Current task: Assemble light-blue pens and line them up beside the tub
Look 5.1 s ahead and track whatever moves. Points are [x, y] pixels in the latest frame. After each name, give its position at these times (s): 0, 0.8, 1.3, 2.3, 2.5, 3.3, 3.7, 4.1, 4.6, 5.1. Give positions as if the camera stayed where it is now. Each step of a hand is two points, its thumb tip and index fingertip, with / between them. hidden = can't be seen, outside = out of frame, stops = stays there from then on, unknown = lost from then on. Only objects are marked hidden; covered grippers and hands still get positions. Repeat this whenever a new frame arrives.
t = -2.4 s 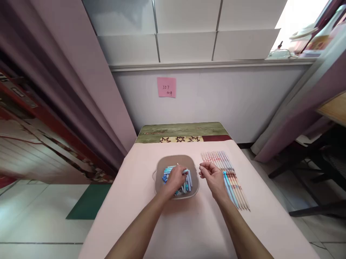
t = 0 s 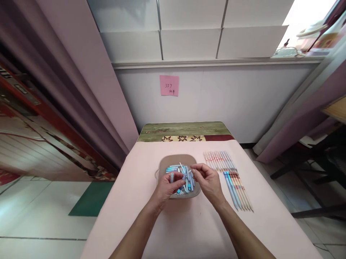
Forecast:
light-blue pen front section with blue tip: [182, 178] [183, 178] [187, 177] [183, 175] [181, 172] [173, 181] [167, 180] [163, 179] [163, 181] [167, 180]
pale blue pen barrel: [172, 178] [171, 179] [169, 179] [167, 183] [164, 180] [163, 190] [161, 191] [155, 189] [154, 190] [161, 191]
white pen refill: hidden hidden hidden hidden hidden hidden hidden hidden [181, 164] [190, 177]
left hand: [186, 181]/[184, 178] [185, 182]/[184, 178] [179, 177]/[180, 180] [179, 180]/[177, 185] [176, 178]/[175, 182] [170, 180]/[170, 181] [166, 179]/[166, 180] [160, 178]/[160, 179] [161, 180]/[161, 181] [169, 180]/[170, 180]
right hand: [193, 171]/[191, 169] [189, 177]/[186, 173] [191, 170]/[192, 170] [184, 176]/[183, 175] [183, 173]/[182, 167] [176, 181]/[176, 178] [180, 175]/[181, 177] [190, 168]/[189, 170] [183, 169]/[184, 172] [188, 180]/[190, 183]

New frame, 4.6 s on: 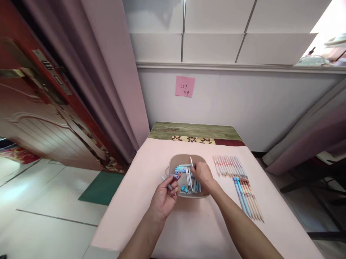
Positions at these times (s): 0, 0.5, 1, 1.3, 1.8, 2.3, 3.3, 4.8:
light-blue pen front section with blue tip: [176, 176] [180, 176] [178, 177] [177, 176] [178, 175] [185, 178] [190, 184] [192, 186]
pale blue pen barrel: [167, 183] [174, 185] [171, 185] [172, 185] [175, 186] [181, 188] [187, 192] [188, 194]
white pen refill: [191, 163] [204, 176] [195, 181] [196, 182] [206, 181] [204, 173] [174, 160] [180, 176]
left hand: [174, 175]/[174, 176] [182, 177]/[182, 176] [178, 175]/[179, 177] [179, 175]/[179, 177] [180, 176]/[181, 175] [188, 177]/[187, 177] [196, 181]/[192, 182] [198, 182]/[195, 182]
right hand: [194, 168]/[194, 171] [202, 178]/[204, 182] [203, 185]/[201, 184] [204, 185]/[202, 185] [211, 184]/[212, 182] [205, 160]/[200, 154] [172, 166]/[175, 169] [185, 186]/[180, 185]

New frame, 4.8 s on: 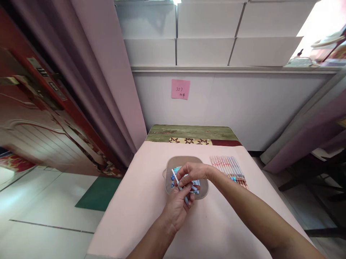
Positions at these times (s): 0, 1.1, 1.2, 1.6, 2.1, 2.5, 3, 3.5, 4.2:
light-blue pen front section with blue tip: [188, 187] [168, 178] [169, 177] [172, 177] [174, 176] [174, 176] [174, 177] [175, 177] [172, 183]
pale blue pen barrel: [184, 196] [191, 185] [194, 187] [197, 186] [195, 185] [192, 186] [189, 185] [192, 188] [186, 199]
white pen refill: [176, 178] [183, 178] [184, 180] [184, 181] [183, 179] hidden hidden hidden hidden
left hand: [193, 183]/[191, 184] [173, 179]/[173, 177] [174, 178]/[174, 176] [179, 178]/[178, 175] [181, 178]/[180, 175] [183, 179]/[181, 177] [183, 180]/[181, 177] [183, 181]/[181, 177] [177, 186]/[176, 183]
right hand: [181, 188]/[176, 187] [190, 188]/[191, 184] [192, 187]/[191, 185] [194, 186]/[192, 184] [193, 185]/[191, 182] [191, 185]/[191, 180] [193, 187]/[193, 187] [192, 191]/[195, 189] [192, 193]/[192, 191]

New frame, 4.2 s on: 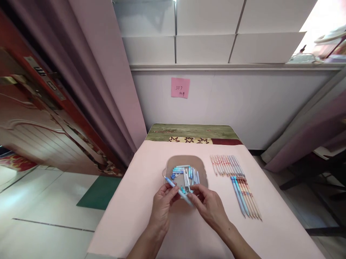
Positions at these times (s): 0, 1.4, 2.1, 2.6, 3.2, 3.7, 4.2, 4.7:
light-blue pen front section with blue tip: [171, 183] [165, 184] [170, 184] [179, 185] [182, 186] [175, 188] [176, 176] [169, 175]
pale blue pen barrel: [186, 199] [163, 207] [167, 208] [174, 209] [176, 210] [173, 212] [183, 193] [185, 186]
left hand: [176, 186]/[176, 183] [167, 192]/[166, 185] [171, 189]/[171, 186] [179, 191]/[181, 188] [180, 192]/[182, 189] [175, 194]/[177, 189] [178, 178]/[180, 175] [176, 177]/[176, 175]
right hand: [192, 192]/[191, 191] [184, 175]/[181, 172] [179, 176]/[177, 175] [184, 169]/[186, 169] [186, 169]/[188, 169] [187, 175]/[186, 174] [183, 187]/[180, 199] [184, 186]/[187, 190]

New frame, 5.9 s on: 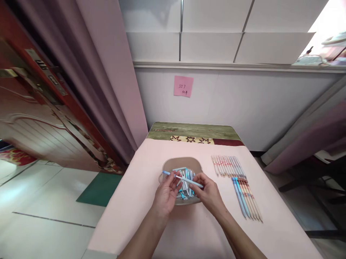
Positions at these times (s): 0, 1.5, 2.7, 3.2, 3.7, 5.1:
light-blue pen front section with blue tip: [168, 173] [163, 175] [173, 179] [174, 180] [164, 175] [169, 176]
pale blue pen barrel: [195, 183] [190, 176] hidden hidden hidden [187, 182]
left hand: [174, 174]/[175, 173] [166, 175]/[166, 174] [177, 179]/[179, 176] [177, 180]/[179, 177] [164, 175]/[165, 173] [178, 177]/[178, 177]

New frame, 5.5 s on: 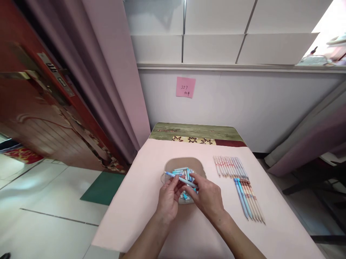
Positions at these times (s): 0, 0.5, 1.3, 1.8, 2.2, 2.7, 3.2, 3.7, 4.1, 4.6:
light-blue pen front section with blue tip: [170, 175] [172, 173] [176, 173] [179, 174] [177, 173] [177, 175] [198, 176] [188, 182] [190, 181] [205, 176]
pale blue pen barrel: [188, 183] [188, 183] [188, 186] [188, 189] [187, 186] [186, 189] [210, 182] [208, 181] [210, 179] [227, 175]
left hand: [179, 176]/[180, 175] [179, 175]/[181, 175] [183, 177]/[183, 177] [182, 176]/[183, 175] [180, 176]/[183, 176] [184, 179]/[184, 181] [166, 173]/[166, 172] [178, 179]/[180, 178] [182, 180]/[183, 181] [176, 171]/[178, 172]
right hand: [188, 184]/[191, 181] [189, 184]/[192, 185] [189, 189]/[189, 190] [193, 191]/[190, 202] [191, 190]/[188, 192] [188, 192]/[188, 199] [205, 181]/[205, 180] [204, 181]/[203, 181] [208, 177]/[207, 177] [217, 175]/[213, 174]

